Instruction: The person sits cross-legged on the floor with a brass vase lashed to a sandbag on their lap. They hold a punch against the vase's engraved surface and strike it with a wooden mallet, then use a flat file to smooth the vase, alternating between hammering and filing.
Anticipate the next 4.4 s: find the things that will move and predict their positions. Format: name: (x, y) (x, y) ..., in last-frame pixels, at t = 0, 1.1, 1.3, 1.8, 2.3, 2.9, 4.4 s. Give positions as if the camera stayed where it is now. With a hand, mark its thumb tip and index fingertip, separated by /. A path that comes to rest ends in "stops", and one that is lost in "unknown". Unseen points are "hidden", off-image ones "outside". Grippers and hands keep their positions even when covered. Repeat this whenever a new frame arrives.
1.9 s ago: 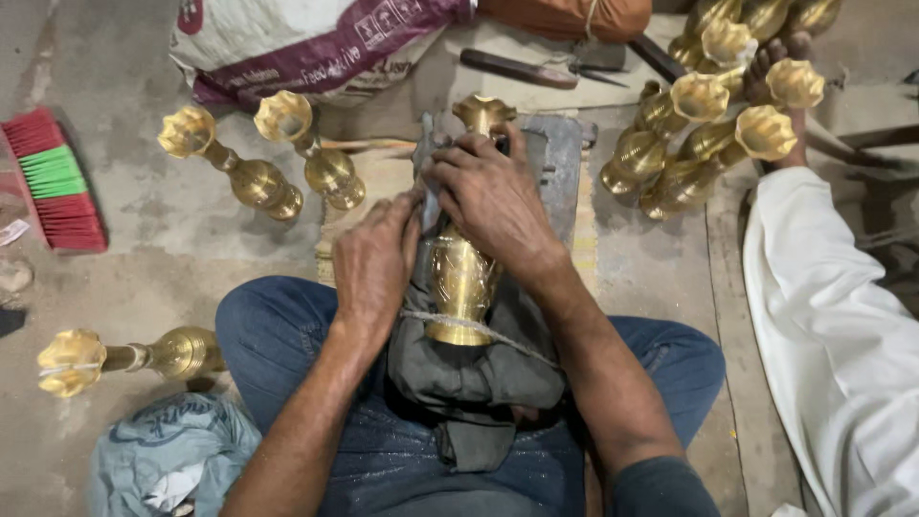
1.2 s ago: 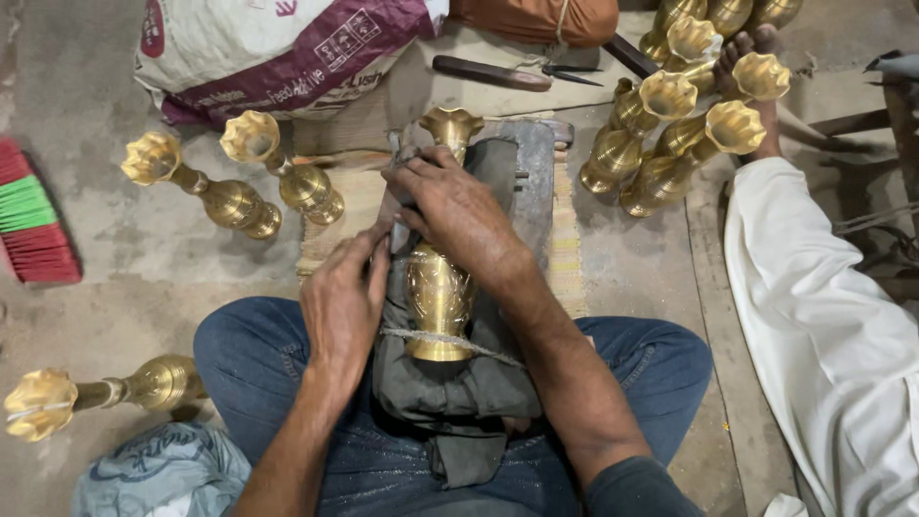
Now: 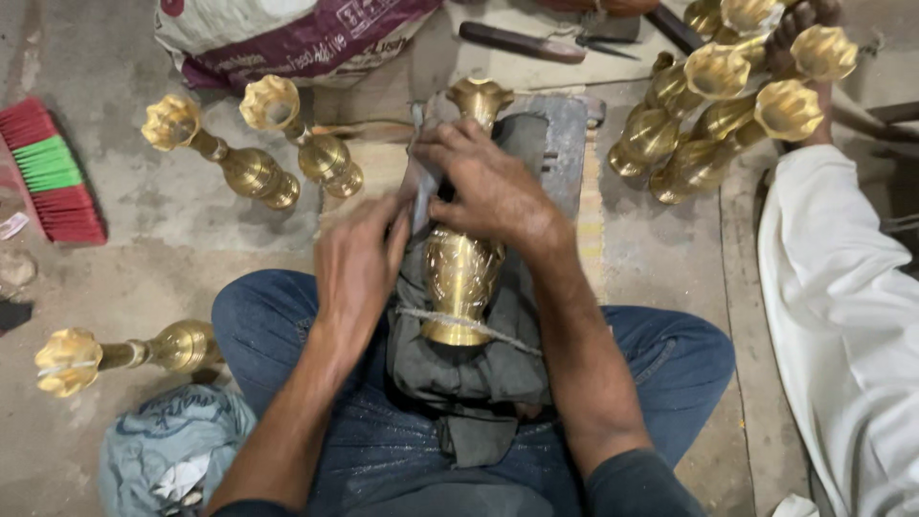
flat grey file: (421, 175) (417, 189) (416, 194) (421, 173) (420, 180) (420, 179) (422, 171)
left hand: (406, 217)/(407, 192) (408, 227)/(406, 207) (407, 226)/(405, 206) (414, 221)/(413, 203) (419, 220)/(419, 201) (422, 227)/(418, 209) (419, 221)/(415, 210)
right hand: (430, 215)/(420, 145) (428, 179)/(416, 161) (428, 184)/(419, 161) (431, 179)/(417, 163) stops

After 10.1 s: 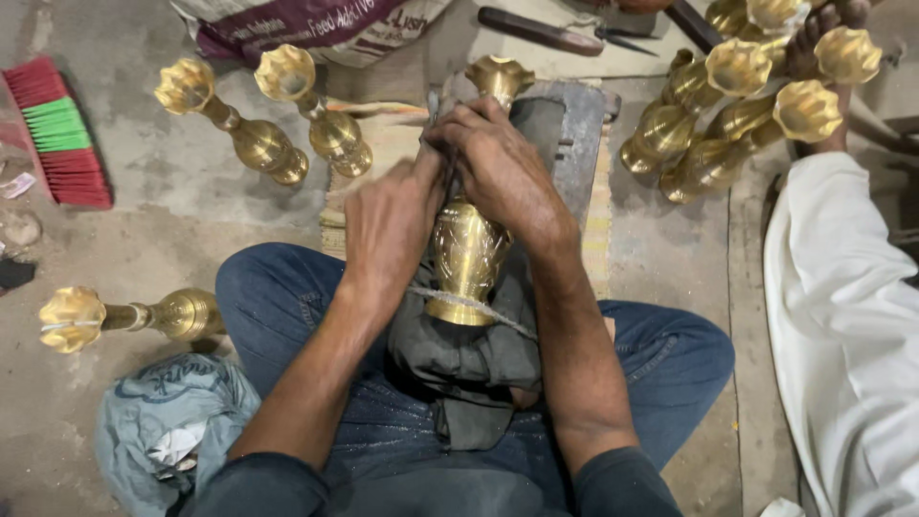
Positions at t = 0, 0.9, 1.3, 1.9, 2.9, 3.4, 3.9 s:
flat grey file: (435, 158) (431, 169) (429, 165) (429, 173) (430, 182) (428, 193) (426, 192)
left hand: (435, 188)/(428, 182) (428, 206)/(421, 197) (432, 196)/(424, 188) (428, 216)/(423, 204) (434, 216)/(421, 207) (410, 236)/(407, 217) (409, 240)/(410, 212)
right hand: (450, 150)/(434, 133) (462, 160)/(428, 134) (452, 152)/(428, 136) (457, 158)/(427, 133) (442, 176)/(432, 154) stops

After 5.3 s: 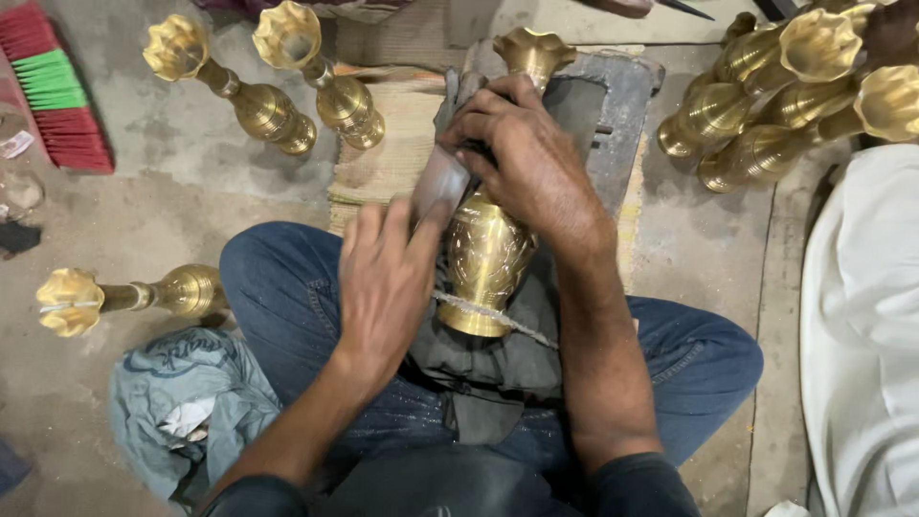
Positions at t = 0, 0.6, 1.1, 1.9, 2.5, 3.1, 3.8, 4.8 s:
left hand: (422, 240)/(437, 199) (426, 224)/(427, 204) (433, 218)/(433, 192) (445, 186)/(442, 165) (426, 229)/(432, 199) (434, 228)/(434, 202) (437, 221)/(442, 195) (439, 214)/(441, 186)

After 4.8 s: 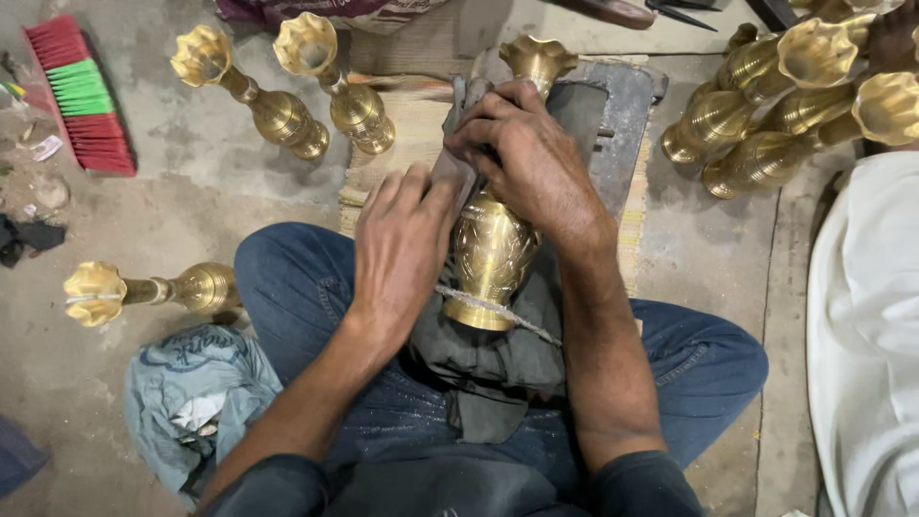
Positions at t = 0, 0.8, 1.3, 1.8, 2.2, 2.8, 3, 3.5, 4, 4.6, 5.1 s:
flat grey file: (452, 169) (449, 178) (456, 167) (454, 170) (454, 175) (456, 175) (450, 179) (458, 170) (421, 207) stops
dark metal punch: hidden hidden hidden hidden hidden hidden hidden hidden (386, 172) (397, 230) (435, 222)
wooden block mallet: hidden hidden hidden hidden hidden hidden hidden hidden (609, 420) (634, 399) (655, 344)
left hand: (446, 216)/(449, 189) (439, 219)/(440, 195) (440, 205)/(440, 182) (437, 195)/(434, 178) (437, 213)/(439, 196) (442, 209)/(442, 191) (443, 209)/(441, 196) (452, 186)/(449, 161) (412, 189)/(397, 185) (411, 248)/(408, 228) (451, 233)/(444, 213)
right hand: (461, 160)/(455, 140) (464, 163)/(456, 147) (463, 158)/(454, 142) (466, 159)/(457, 139) (464, 159)/(455, 142) (467, 159)/(455, 141) (467, 161)/(460, 146) (472, 154)/(459, 134) (594, 250)/(623, 194) (614, 397)/(669, 357) (621, 360)/(645, 343)

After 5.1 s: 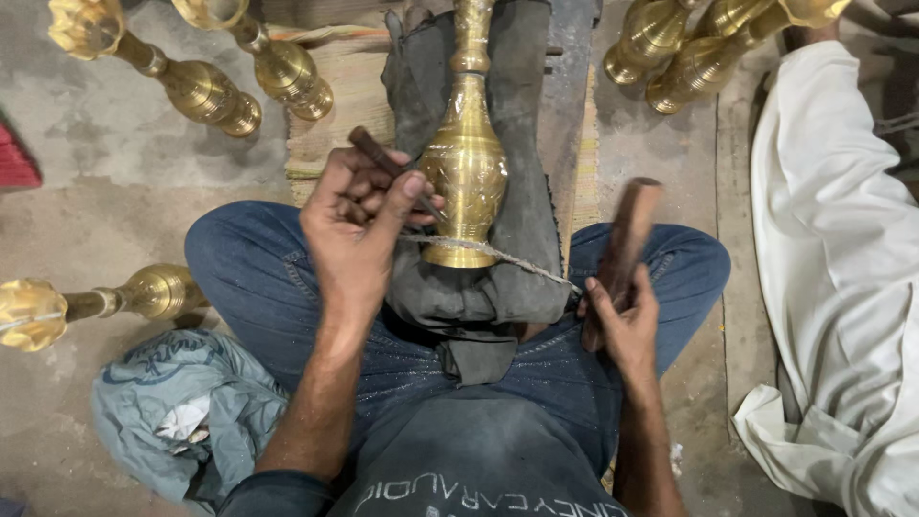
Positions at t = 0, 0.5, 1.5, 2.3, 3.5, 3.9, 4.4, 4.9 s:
dark metal punch: (393, 169) (454, 153) (475, 204) (494, 185) (497, 180) (494, 176) (489, 171) (486, 184)
wooden block mallet: (622, 261) (626, 180) (577, 194) (619, 161) (615, 150) (612, 157) (625, 147) (587, 163)
left hand: (412, 178)/(400, 159) (470, 194)/(467, 152) (488, 225)/(493, 185) (486, 217)/(494, 175) (489, 212)/(495, 167) stops
right hand: (592, 284)/(612, 264) (595, 231)/(641, 202) (637, 200)/(650, 177) (633, 188)/(665, 173) (641, 188)/(665, 169) (650, 198)/(673, 174) (651, 179)/(669, 154) (651, 178)/(673, 159)

